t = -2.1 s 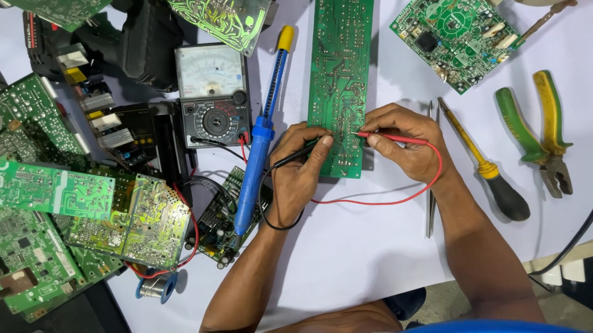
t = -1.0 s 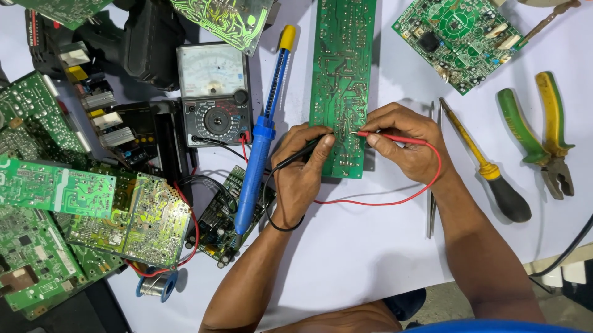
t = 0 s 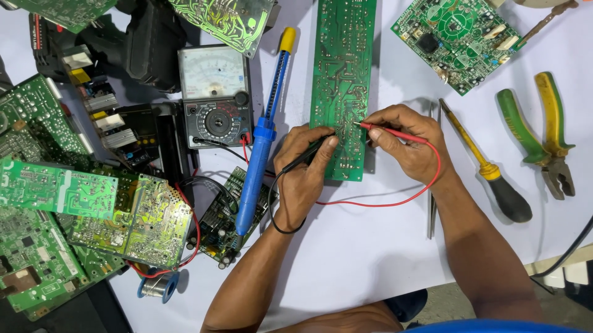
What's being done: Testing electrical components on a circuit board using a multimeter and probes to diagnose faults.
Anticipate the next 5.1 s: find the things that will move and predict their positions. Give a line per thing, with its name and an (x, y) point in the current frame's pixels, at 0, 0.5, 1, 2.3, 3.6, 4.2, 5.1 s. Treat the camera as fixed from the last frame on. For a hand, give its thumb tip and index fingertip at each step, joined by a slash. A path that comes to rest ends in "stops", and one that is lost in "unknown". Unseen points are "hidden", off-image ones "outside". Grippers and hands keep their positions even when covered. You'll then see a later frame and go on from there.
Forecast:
left hand: (335, 138)/(332, 131) (335, 137)/(333, 130) (333, 136)/(331, 130) (336, 136)/(334, 130) (342, 137)/(340, 127) (340, 133)/(338, 124) (342, 129)/(340, 121)

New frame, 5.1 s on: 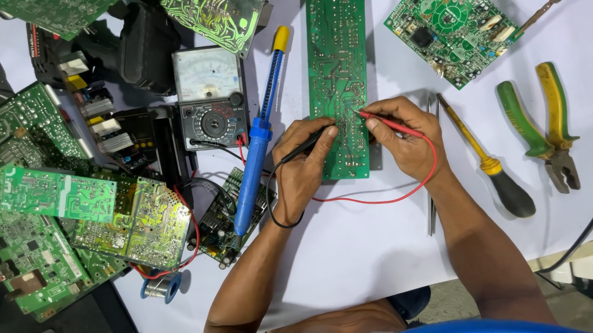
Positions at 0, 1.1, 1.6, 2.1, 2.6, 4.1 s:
red multimeter probe: (387, 123) (374, 134) (367, 137) (380, 140) (378, 136) (383, 136)
right hand: (370, 123)/(367, 111) (358, 130)/(357, 119) (355, 130)/(351, 119) (360, 138)/(359, 128) (361, 130)/(358, 120) (363, 135)/(359, 126)

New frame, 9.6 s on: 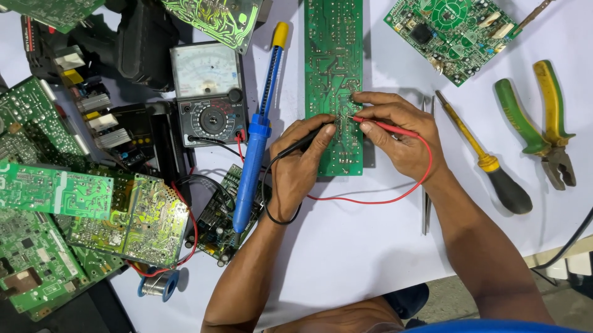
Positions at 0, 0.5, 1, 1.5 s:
left hand: (335, 125)/(334, 115) (328, 125)/(331, 117) (332, 131)/(335, 128) (330, 131)/(333, 128)

